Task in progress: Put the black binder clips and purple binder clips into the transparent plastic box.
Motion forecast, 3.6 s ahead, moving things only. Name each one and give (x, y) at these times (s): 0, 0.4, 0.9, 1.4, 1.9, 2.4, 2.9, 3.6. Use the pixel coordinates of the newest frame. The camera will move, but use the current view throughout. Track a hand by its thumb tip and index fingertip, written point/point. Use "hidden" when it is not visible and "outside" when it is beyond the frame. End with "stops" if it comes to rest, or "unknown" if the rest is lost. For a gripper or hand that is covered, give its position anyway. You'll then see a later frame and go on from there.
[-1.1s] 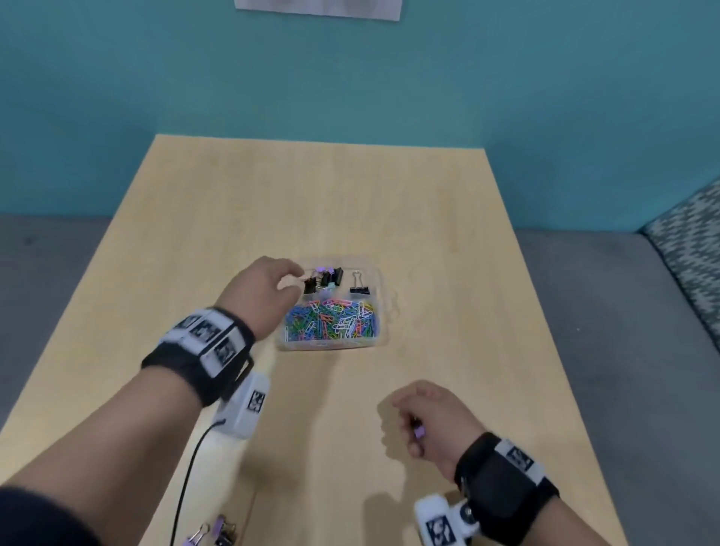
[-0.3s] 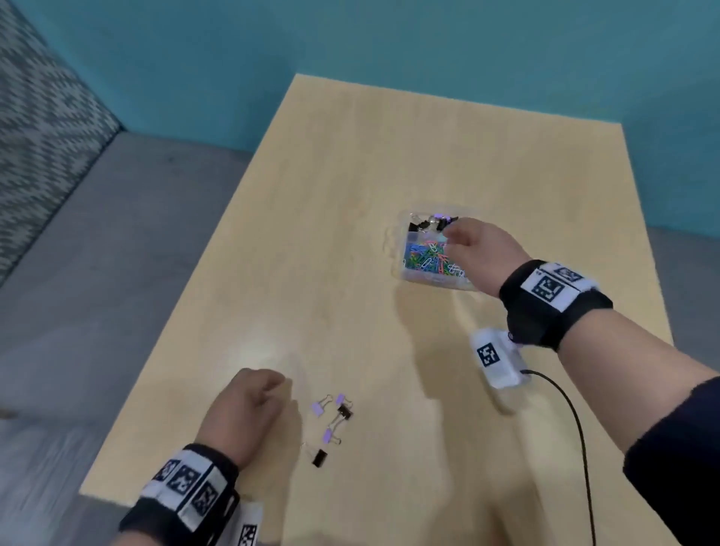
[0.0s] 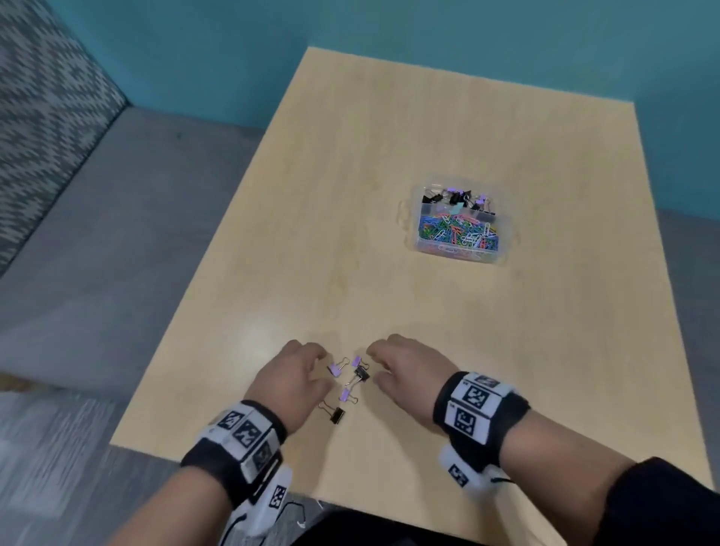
purple binder clip: (357, 361) (373, 350) (394, 336) hidden hidden hidden (390, 370) hidden
black binder clip: (361, 374) (361, 374) (361, 374) (363, 376) (366, 355) (367, 353) (386, 353) hidden
black binder clip: (336, 415) (336, 415) (336, 415) (339, 415) (323, 401) (305, 386) (285, 368) hidden
left hand: (329, 376)/(327, 358) (318, 360)/(319, 361) (304, 399)/(311, 382) (345, 418)/(340, 400) (336, 410)/(343, 402) (336, 416)/(335, 397) (281, 350)/(281, 370) (329, 280)/(332, 277)
right hand: (376, 371)/(372, 360) (353, 358)/(353, 351) (396, 339)/(383, 328) (374, 380)/(367, 369) (390, 328)/(397, 342) (362, 361)/(373, 352) (370, 339)/(368, 355) (352, 391)/(342, 382)

